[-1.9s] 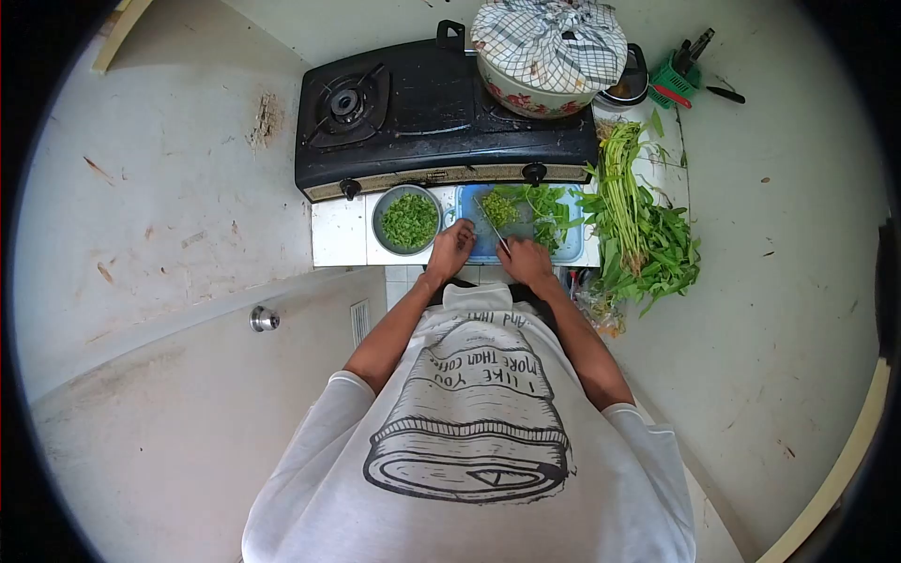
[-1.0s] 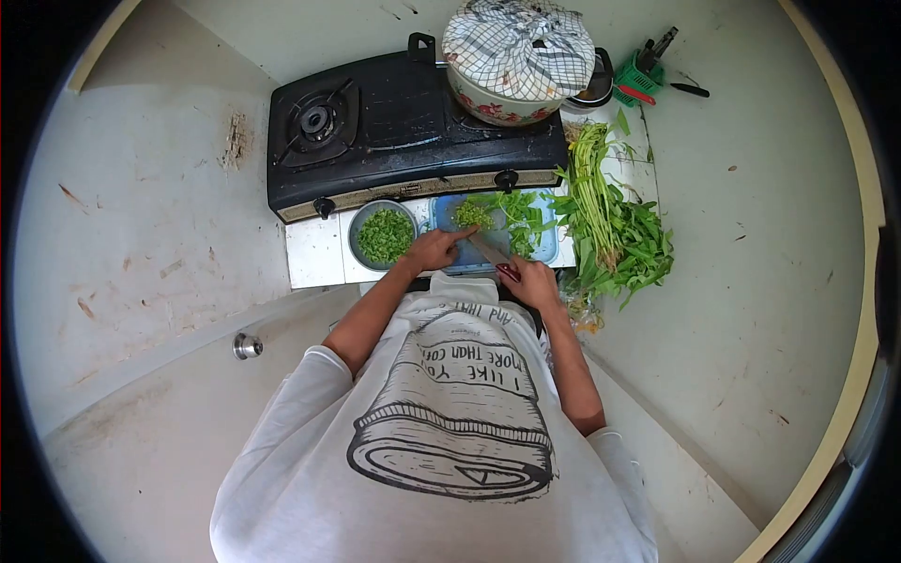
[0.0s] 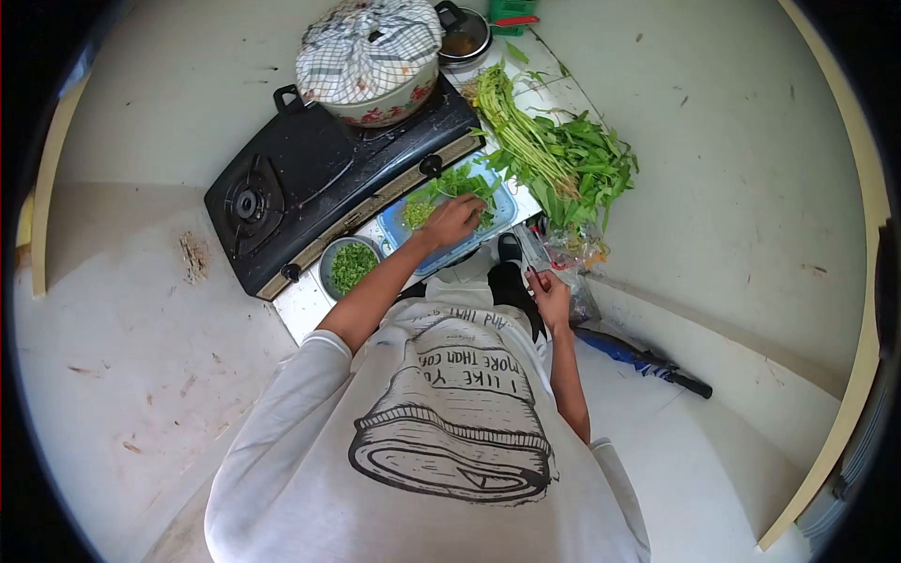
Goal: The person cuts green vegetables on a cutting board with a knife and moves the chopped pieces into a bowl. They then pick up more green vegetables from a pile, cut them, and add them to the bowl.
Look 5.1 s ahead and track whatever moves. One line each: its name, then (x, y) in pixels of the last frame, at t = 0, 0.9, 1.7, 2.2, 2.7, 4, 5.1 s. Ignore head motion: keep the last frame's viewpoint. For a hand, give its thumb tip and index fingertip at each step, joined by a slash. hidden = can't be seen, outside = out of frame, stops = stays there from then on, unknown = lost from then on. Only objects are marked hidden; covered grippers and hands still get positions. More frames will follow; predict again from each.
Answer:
red-handled kitchen knife: (529, 262) (540, 264) (534, 259) (528, 235) (548, 240) (525, 215) (485, 219)
few thin green stems: hidden (479, 201) (462, 187) (462, 200) (489, 196) (424, 241) (414, 254)
left hand: (475, 219)/(483, 209) (481, 201)/(486, 197) (456, 188)/(460, 184) (461, 196)/(463, 192) (493, 208)/(489, 200) (424, 243)/(421, 238) (413, 261)/(401, 260)
right hand: (527, 273)/(532, 283) (540, 276)/(543, 284) (533, 267)/(536, 274) (524, 240)/(525, 247) (547, 243)/(547, 249) (529, 224)/(530, 230) (490, 230)/(496, 233)

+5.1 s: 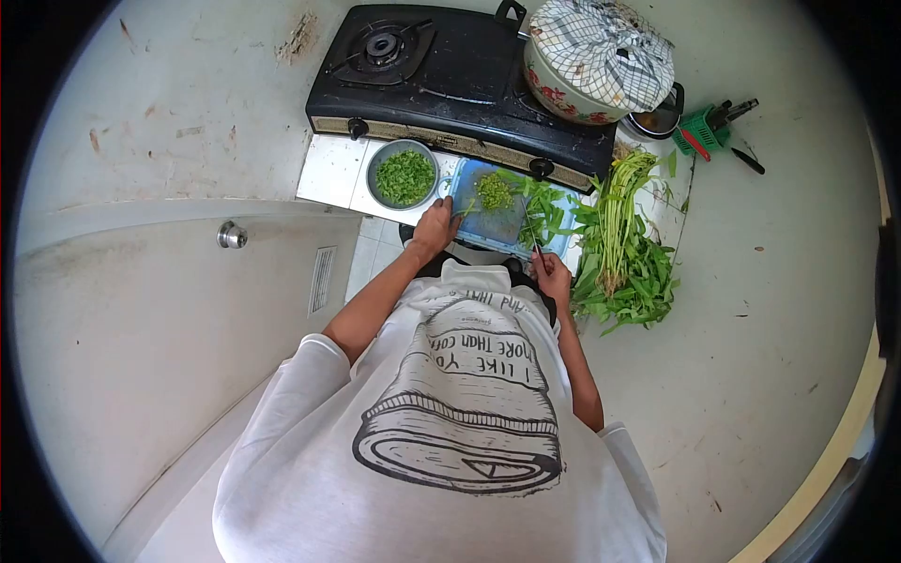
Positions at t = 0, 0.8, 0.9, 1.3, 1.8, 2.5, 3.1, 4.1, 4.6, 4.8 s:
red-handled kitchen knife: (536, 243) (530, 240) (530, 241) (526, 246) (526, 245) (490, 230) (486, 230) (474, 238) stops
left hand: (457, 217)/(449, 207) (460, 208)/(458, 205) (460, 210)/(458, 206) (459, 210)/(453, 206) (462, 215)/(459, 207) (458, 223)/(447, 213) (466, 245)/(462, 229) (451, 224)/(448, 226) stops
right hand: (532, 254)/(533, 260) (530, 255)/(531, 262) (529, 257)/(530, 263) (527, 263)/(528, 268) (527, 262)/(529, 267) (498, 248)/(504, 250) (494, 247)/(501, 248) (481, 251)/(492, 249) stops

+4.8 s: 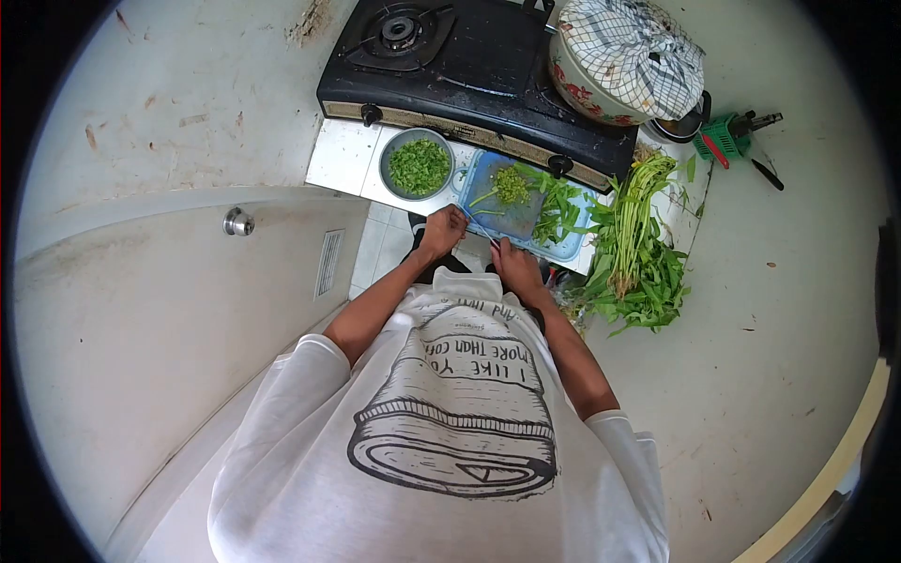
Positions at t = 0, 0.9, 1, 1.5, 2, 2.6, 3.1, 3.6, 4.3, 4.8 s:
red-handled kitchen knife: (487, 235) (525, 229) (543, 232) (552, 238) (553, 233) (548, 258) (525, 235) (507, 228) (538, 224) (540, 206)
few thin green stems: (477, 205) (494, 207) (500, 205) (499, 208) (485, 206) (490, 208) (485, 202) stops
left hand: (465, 220)/(463, 221) (477, 209)/(480, 207) (488, 214)/(490, 210) (491, 210)/(494, 198) (482, 206)/(483, 202) (475, 217)/(484, 203) (470, 213)/(482, 204) (461, 211)/(473, 202) stops
right hand: (493, 251)/(506, 248) (526, 253)/(531, 253) (540, 259)/(542, 262) (550, 262)/(551, 270) (548, 253)/(552, 261) (553, 280)/(560, 282) (532, 254)/(538, 254) (523, 248)/(530, 246) (536, 235)/(543, 242) (538, 220)/(541, 234)

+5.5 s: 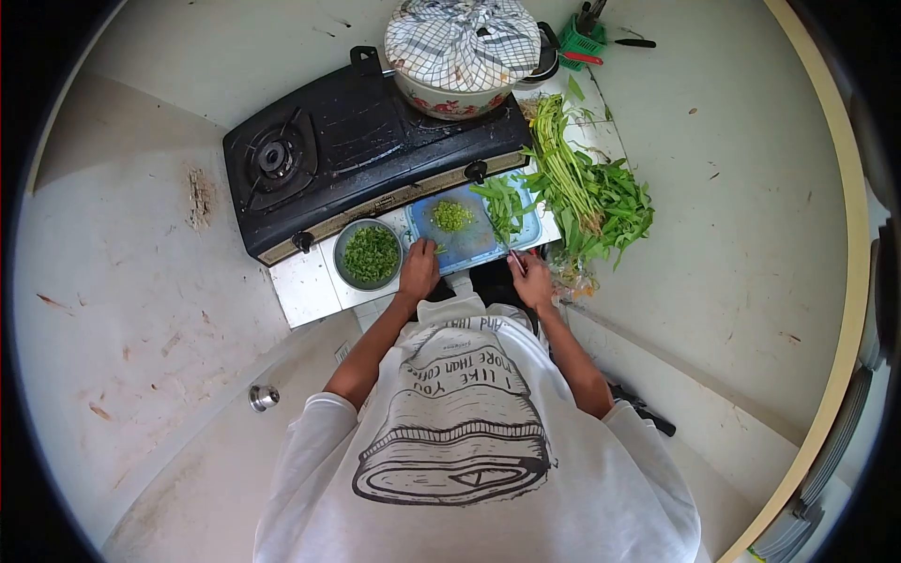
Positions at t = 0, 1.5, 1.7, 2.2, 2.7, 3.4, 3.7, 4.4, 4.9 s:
red-handled kitchen knife: (507, 248) (535, 253) (538, 251) (527, 227) (488, 256) (467, 251) stops
right hand: (512, 256)/(519, 262) (540, 262)/(548, 267) (544, 261)/(551, 261) (528, 234)/(534, 237) (500, 270)/(509, 273) (480, 263)/(489, 263) (480, 261)/(489, 259) stops

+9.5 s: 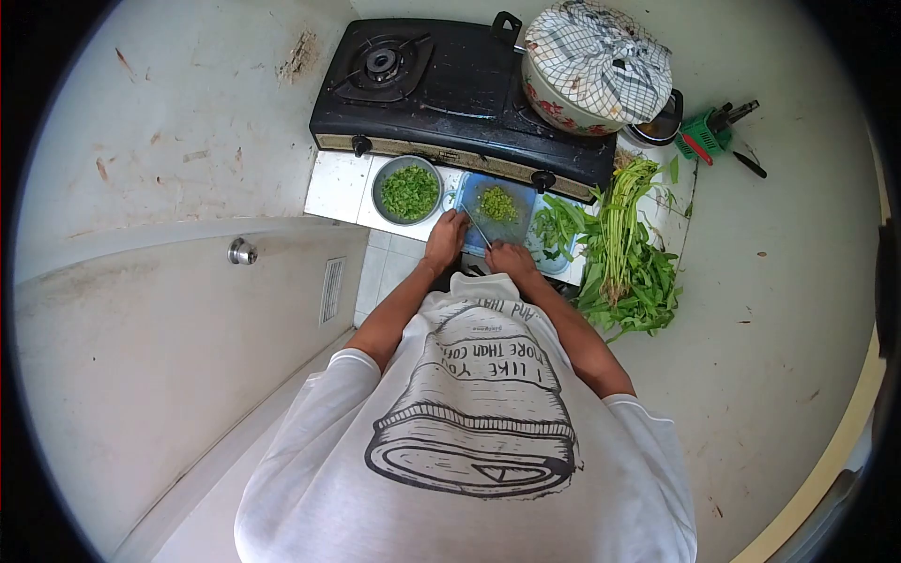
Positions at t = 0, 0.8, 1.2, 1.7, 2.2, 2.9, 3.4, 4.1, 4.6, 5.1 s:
right hand: (486, 251)/(498, 251) (484, 252)/(498, 250) (489, 256)/(502, 255) (492, 257)/(504, 257) (480, 252)/(494, 255) (470, 258)/(484, 263) (467, 245)/(481, 249) (468, 253)/(483, 258) stops

